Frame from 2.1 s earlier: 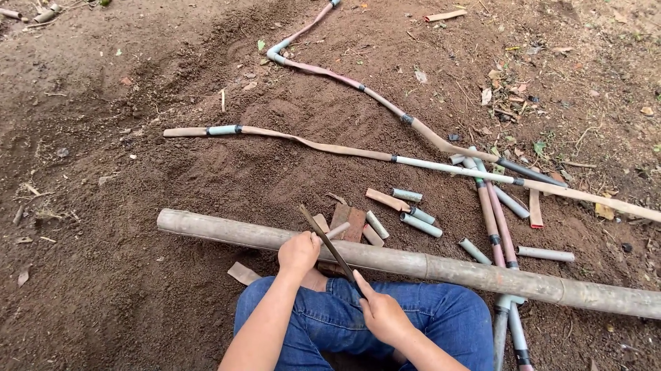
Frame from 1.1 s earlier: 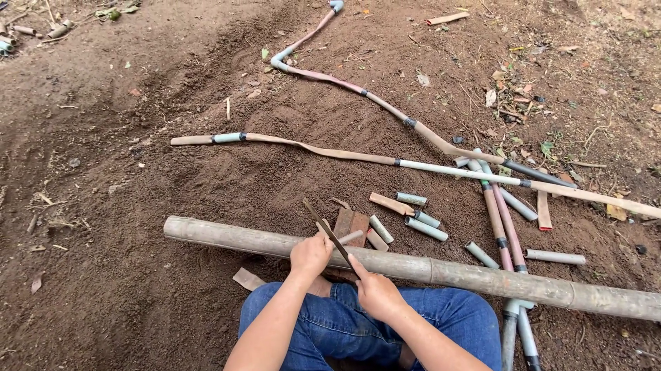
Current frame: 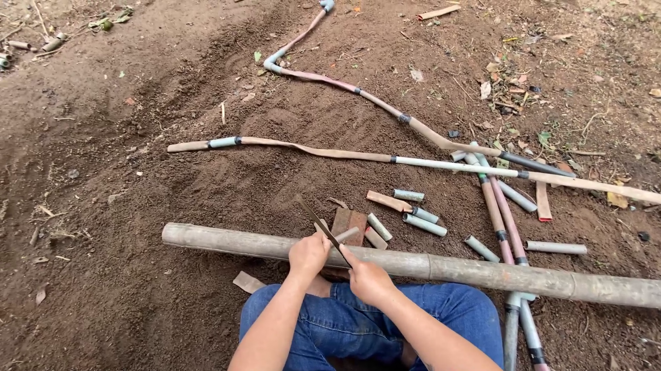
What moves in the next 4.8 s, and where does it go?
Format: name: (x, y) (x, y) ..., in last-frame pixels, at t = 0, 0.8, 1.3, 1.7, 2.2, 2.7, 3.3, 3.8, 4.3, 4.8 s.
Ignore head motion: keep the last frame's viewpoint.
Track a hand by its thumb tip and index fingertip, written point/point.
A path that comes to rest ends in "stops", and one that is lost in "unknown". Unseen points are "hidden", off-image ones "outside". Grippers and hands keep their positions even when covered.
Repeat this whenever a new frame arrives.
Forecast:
thin dark saw blade: (328, 234) (333, 241) (330, 237) (331, 235) (328, 239) (329, 241) (327, 239) (329, 242) (334, 246) (334, 244)
left hand: (325, 237)/(320, 243) (325, 239)/(321, 246) (327, 237)/(321, 251) stops
right hand: (355, 273)/(345, 247) (368, 292)/(358, 262) (358, 282)/(351, 253) (358, 285)/(354, 254) (345, 277)/(340, 246) (347, 289)/(346, 252) (343, 286)/(342, 249) (346, 298)/(348, 258) (357, 315)/(363, 275) (356, 315)/(361, 274)

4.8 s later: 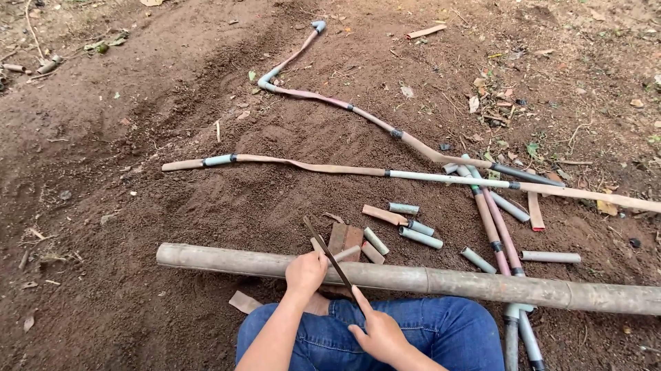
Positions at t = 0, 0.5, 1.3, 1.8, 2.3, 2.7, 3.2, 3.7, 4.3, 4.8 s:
right hand: (354, 329)/(358, 286) (348, 318)/(351, 277) (354, 327)/(358, 284) (357, 329)/(359, 286) (352, 324)/(356, 281) (343, 306)/(343, 265) (344, 308)/(345, 268) (351, 320)/(354, 277) (352, 321)/(355, 279) (356, 332)/(360, 289)

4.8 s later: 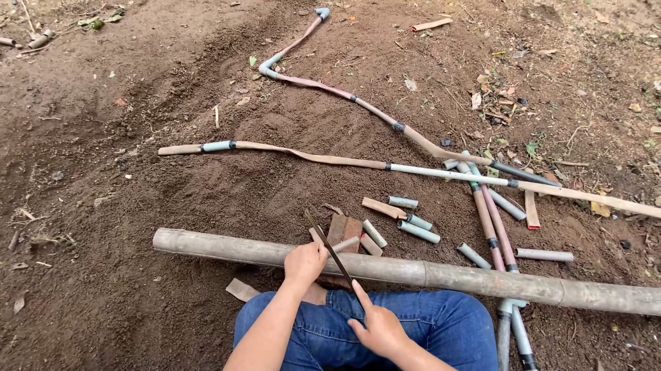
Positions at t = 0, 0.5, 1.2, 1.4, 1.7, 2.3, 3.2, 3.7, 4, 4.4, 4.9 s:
right hand: (353, 323)/(359, 281) (355, 321)/(359, 279) (353, 322)/(358, 280) (354, 323)/(358, 280) (354, 323)/(358, 280) (354, 325)/(358, 283) (356, 322)/(359, 281) (348, 311)/(350, 271) (342, 300)/(342, 260) (353, 316)/(355, 274) (345, 305)/(346, 264)

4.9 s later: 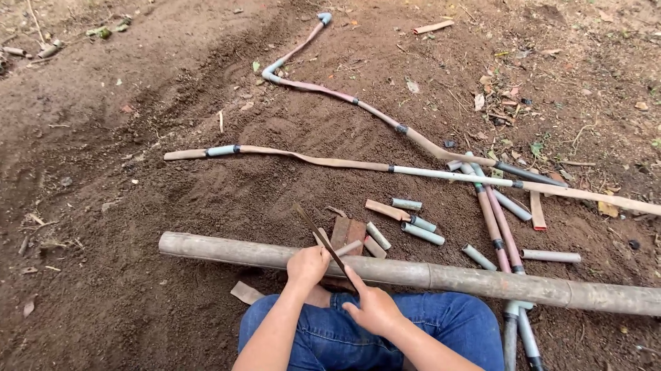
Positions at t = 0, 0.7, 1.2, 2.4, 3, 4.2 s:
right hand: (348, 307)/(349, 266) (356, 319)/(359, 278) (351, 313)/(355, 272) (356, 326)/(360, 283) (351, 321)/(355, 279) (350, 327)/(356, 284)

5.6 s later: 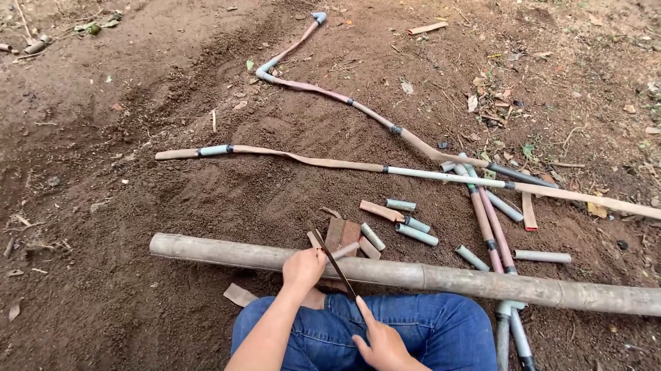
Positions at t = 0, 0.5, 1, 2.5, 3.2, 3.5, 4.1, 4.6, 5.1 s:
thin dark saw blade: (336, 267) (329, 256) (324, 245) (332, 260) stops
right hand: (357, 338)/(362, 296) (349, 327)/(354, 285) (337, 306)/(342, 264) (353, 334)/(358, 290) (353, 330)/(358, 289) stops

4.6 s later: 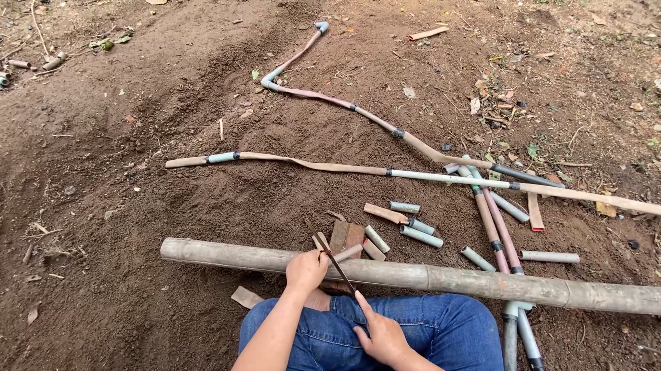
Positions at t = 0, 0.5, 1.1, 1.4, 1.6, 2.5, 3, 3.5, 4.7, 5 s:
thin dark saw blade: (334, 262) (333, 261) (333, 261) (333, 261) (333, 260) (323, 245) (328, 251) (331, 255) (331, 256) (326, 247)
right hand: (359, 329)/(361, 291) (359, 328)/(361, 291) (358, 327)/(361, 291) (358, 328)/(361, 291) (359, 328)/(361, 292) (339, 302)/(341, 261) (348, 313)/(349, 271) (354, 322)/(358, 280) (354, 322)/(357, 279) (344, 302)/(345, 263)

